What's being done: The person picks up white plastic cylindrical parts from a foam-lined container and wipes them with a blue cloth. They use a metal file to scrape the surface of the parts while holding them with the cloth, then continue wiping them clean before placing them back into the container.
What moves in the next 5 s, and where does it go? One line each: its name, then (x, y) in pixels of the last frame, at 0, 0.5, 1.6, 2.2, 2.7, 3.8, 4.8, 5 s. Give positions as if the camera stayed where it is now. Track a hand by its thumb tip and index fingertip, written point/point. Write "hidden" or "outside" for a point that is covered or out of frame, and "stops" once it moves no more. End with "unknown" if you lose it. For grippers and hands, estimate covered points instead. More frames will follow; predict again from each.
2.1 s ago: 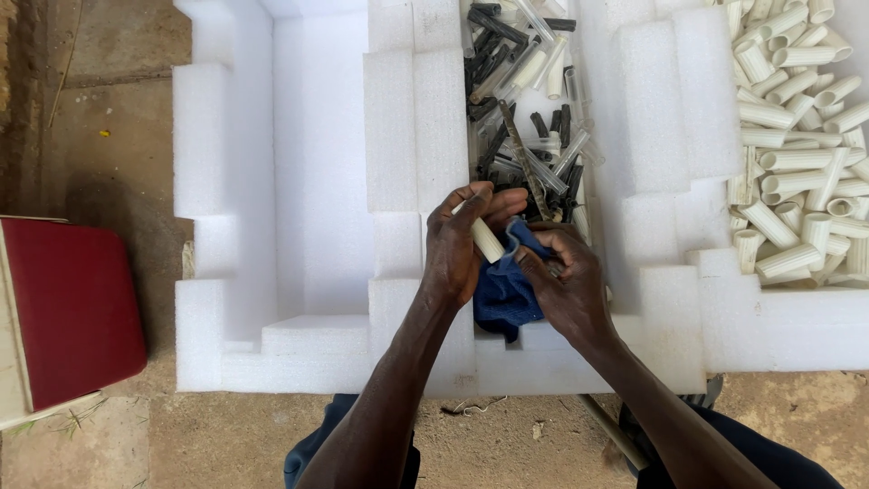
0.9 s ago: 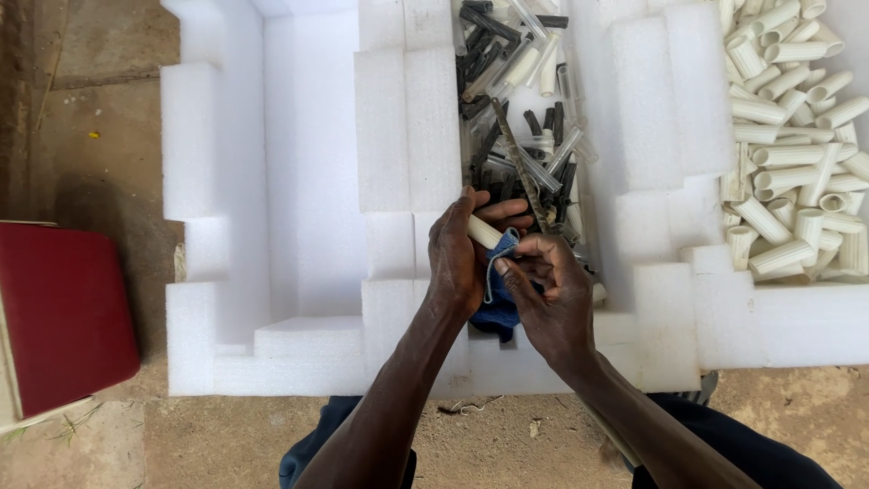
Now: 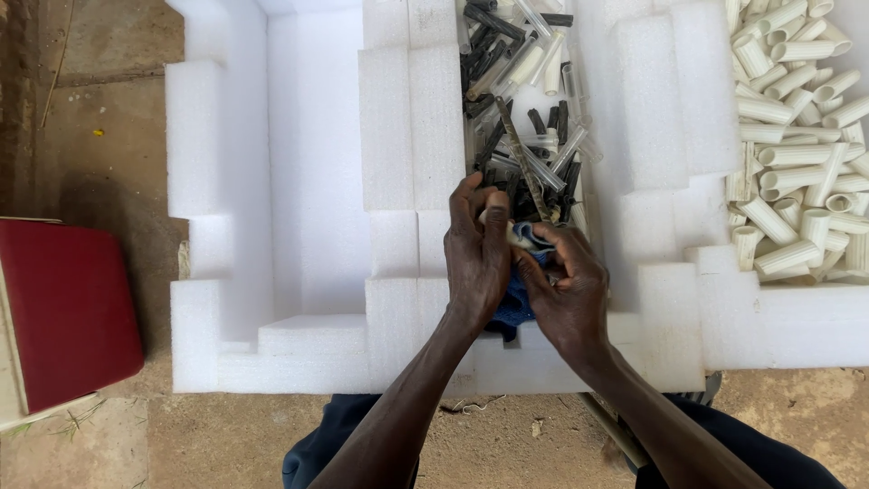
white plastic tube: (505, 231) (503, 217) (435, 185) (427, 183) (440, 195) (450, 217) (420, 229) (421, 229)
blue cloth: (516, 278) (518, 264) (494, 251) (491, 248) (491, 262) (499, 280) (483, 281) (481, 282)
long metal hacksaw blade: (540, 205) (540, 205) (572, 166) (524, 328) (527, 324) (504, 329) (505, 303) (508, 304)
left hand: (493, 198)/(476, 175) (536, 220)/(499, 187) (461, 193)/(428, 167) (445, 183)/(421, 158) (434, 171)/(436, 162) (430, 180)/(440, 176) (411, 174)/(420, 150) (413, 174)/(422, 149)
right hand: (516, 247)/(534, 220) (517, 252)/(550, 201) (592, 228)/(578, 217) (575, 420)/(565, 376) (578, 404)/(566, 354) (533, 385)/(512, 348) (503, 300)/(500, 321) (507, 302)/(501, 322)

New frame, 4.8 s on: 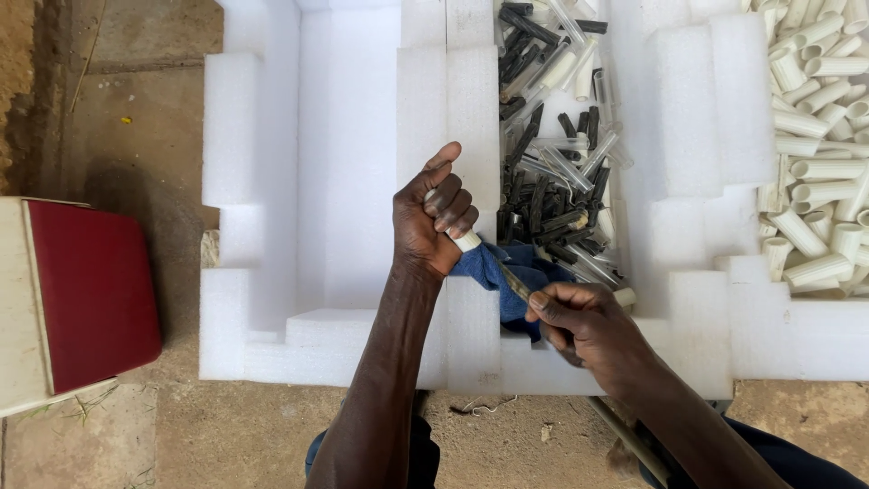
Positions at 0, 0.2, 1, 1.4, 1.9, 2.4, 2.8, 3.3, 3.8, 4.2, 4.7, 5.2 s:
white plastic tube: (454, 227) (454, 227) (464, 237) (472, 236) (464, 240) (478, 238) (464, 240) (466, 236) (460, 237) (468, 235) (462, 225) (463, 241)
blue cloth: (515, 281) (513, 282) (512, 280) (513, 281) (508, 282) (518, 281) (509, 278) (510, 277) (514, 268) stops
long metal hacksaw blade: (538, 304) (540, 305) (591, 303) (557, 315) (585, 304) (552, 316) (566, 312) (545, 328) (540, 320) (542, 338) (554, 324) (554, 321)
left hand: (447, 172)/(458, 149) (449, 172)/(459, 148) (450, 183)/(455, 170) (468, 173)/(481, 157) (456, 185)/(464, 177) (475, 175)/(492, 158) (457, 184)/(466, 172) (463, 174)/(477, 155) (447, 182)/(455, 165) (466, 174)/(480, 155) (448, 161)/(462, 154) (433, 182)/(454, 179)
right hand: (533, 301)/(530, 322) (537, 303)/(530, 323) (537, 273)/(554, 290) (532, 282)/(535, 312) (529, 277)/(546, 294) (535, 285)/(533, 316) (519, 283)/(530, 311) (519, 299)/(517, 327) (510, 298)/(510, 326) (517, 307)/(514, 334) (524, 291)/(528, 314) (517, 300)/(521, 316)

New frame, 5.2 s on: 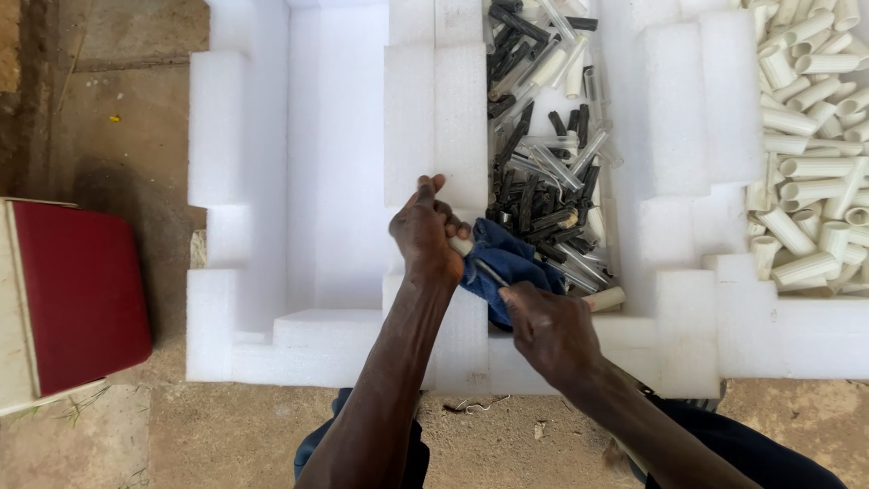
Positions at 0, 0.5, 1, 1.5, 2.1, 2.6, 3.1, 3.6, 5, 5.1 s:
white plastic tube: (455, 240) (459, 233) (455, 227) (444, 242) (441, 240) (396, 217) (450, 228) (452, 209) hidden hidden
blue cloth: (508, 268) (512, 267) (504, 274) (501, 272) (504, 268) (487, 256) (509, 251) (516, 252) (550, 263) (558, 269)
long metal hacksaw blade: (546, 321) (531, 341) (548, 329) (532, 325) (539, 318) (573, 309) (574, 296) (599, 265) (608, 242) (608, 242)
left hand: (424, 181)/(445, 179) (457, 162)/(482, 152) (439, 159)/(461, 148) (416, 177)/(436, 180) (410, 183)/(431, 181) (352, 169)/(376, 164) (458, 171)/(465, 169) (471, 203)/(469, 207) (554, 216)/(561, 222) (569, 213)/(567, 212)
right hand: (508, 300)/(513, 316) (503, 307)/(500, 334) (517, 293)/(519, 316) (498, 302)/(498, 317) (500, 291)/(502, 304) (534, 274)/(525, 298) (552, 256)/(538, 259) (583, 249)/(576, 230) (546, 293)/(533, 275) (557, 269)/(538, 255)

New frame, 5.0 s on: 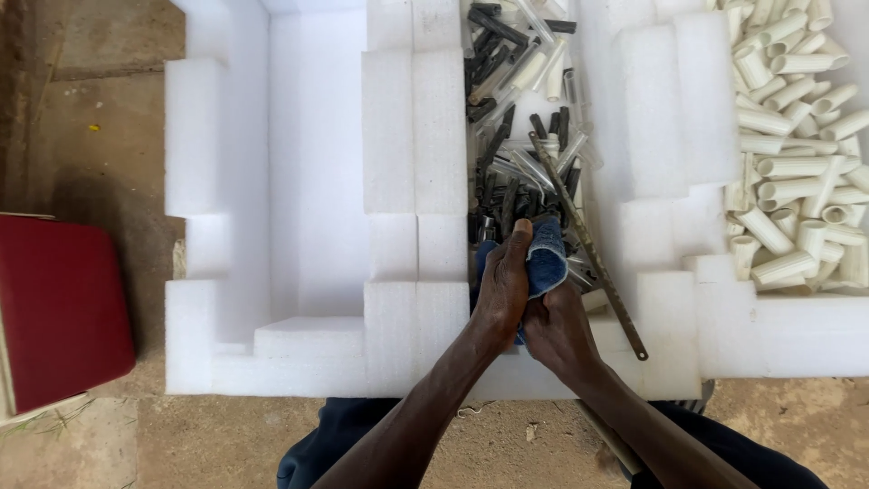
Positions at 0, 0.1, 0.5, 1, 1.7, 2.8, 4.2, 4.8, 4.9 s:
white plastic tube: hidden hidden hidden (549, 260) hidden (551, 220) hidden hidden hidden
white plastic tube: hidden hidden hidden hidden hidden hidden hidden (564, 154) (528, 172)
blue cloth: (534, 266) (541, 273) (552, 268) (539, 294) (544, 270) (510, 306) (505, 306) (487, 287) (486, 285)
left hand: (534, 220)/(544, 225) (548, 217)/(549, 215) (538, 224)/(529, 219) (541, 222)/(545, 196) (539, 220)/(530, 246) (523, 193)/(527, 196) (556, 192)/(560, 167) (579, 195)/(562, 113) (557, 213)/(513, 130)
right hand: (530, 296)/(518, 278) (541, 272)/(522, 259) (541, 263)/(538, 250) (547, 259)/(534, 259) (547, 248)/(524, 259) (488, 275)/(501, 300) (486, 294)/(490, 311) (484, 284)/(487, 292) (485, 279)/(485, 277)

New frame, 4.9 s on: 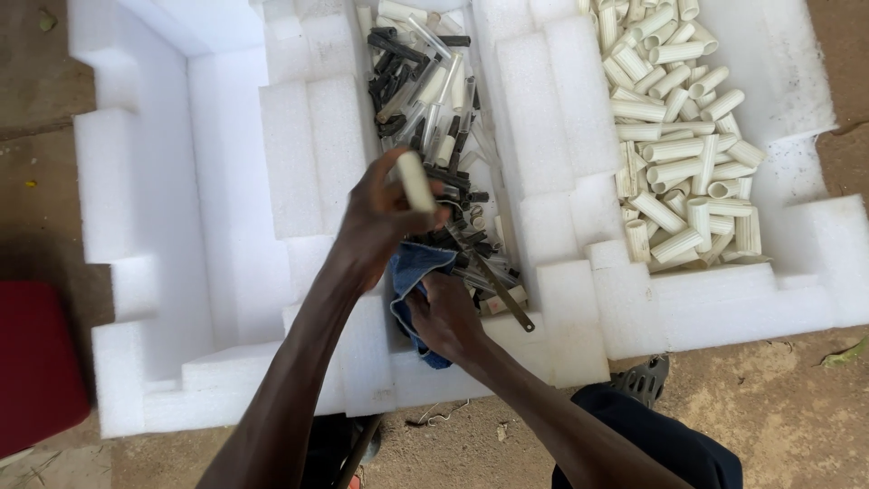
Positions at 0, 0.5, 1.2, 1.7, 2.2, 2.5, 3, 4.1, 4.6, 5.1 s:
white plastic tube: (415, 183) (374, 262) (427, 245) (428, 267) (414, 264) (395, 268) (401, 270) (410, 264) (404, 270) (404, 263)
blue cloth: (415, 293) (430, 295) (411, 270) (435, 240) (430, 246) (406, 258) (414, 258) (445, 263) (439, 260) (434, 271)
left hand: (440, 220)/(402, 145) (379, 242)/(391, 222) (410, 220)/(438, 211) (395, 215)/(432, 224) (381, 209)/(415, 231) (365, 201)/(411, 208) (378, 213)/(405, 230) (410, 229)/(418, 218) (407, 235)/(416, 218) (400, 236)/(413, 218)
right hand: (412, 287)/(415, 286) (439, 252)/(422, 258) (388, 299)/(396, 263) (423, 255)/(422, 236) (397, 269)/(391, 245) (396, 264)/(390, 244) (414, 265)/(408, 246) (435, 232)/(433, 225) (416, 264)/(418, 250) (405, 256)/(411, 245)

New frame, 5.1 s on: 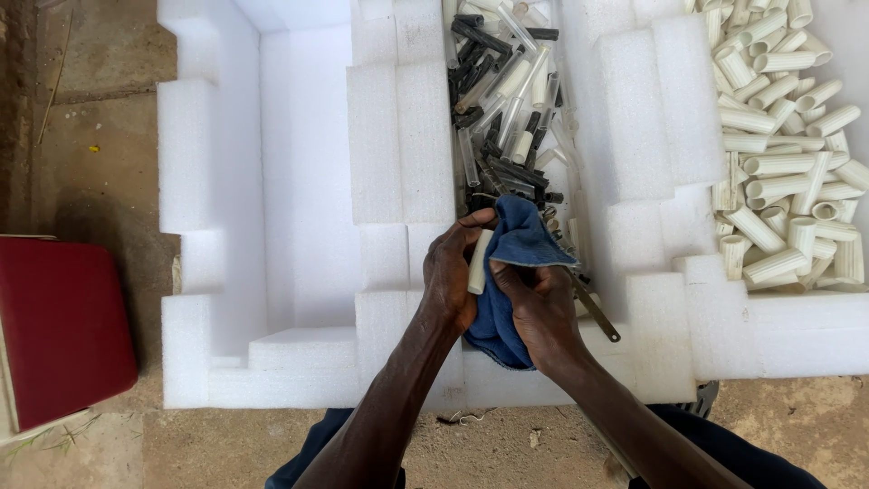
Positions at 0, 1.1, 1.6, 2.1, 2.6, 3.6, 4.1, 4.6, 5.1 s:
white plastic tube: (479, 261) hidden hidden (497, 265) (504, 288) (475, 239) (488, 234) (441, 211) (390, 195)
blue cloth: (516, 272) (496, 264) (506, 257) (533, 262) (546, 256) (493, 307) (519, 277) (505, 261) (484, 251)
left hand: (478, 232)/(490, 215) (440, 204)/(482, 211) (480, 227)/(496, 218) (503, 233)/(504, 227) (521, 256)/(518, 237) (464, 206)/(475, 205) (507, 226)/(489, 210) (473, 227)/(440, 198) (411, 200)/(386, 182)
right hand: (489, 253)/(491, 243) (489, 286)/(479, 291) (486, 286)/(482, 265) (526, 228)/(512, 225) (599, 197)/(565, 195) (482, 289)/(481, 289) (528, 231)/(527, 245) (557, 237)/(563, 215) (562, 244)/(555, 220)

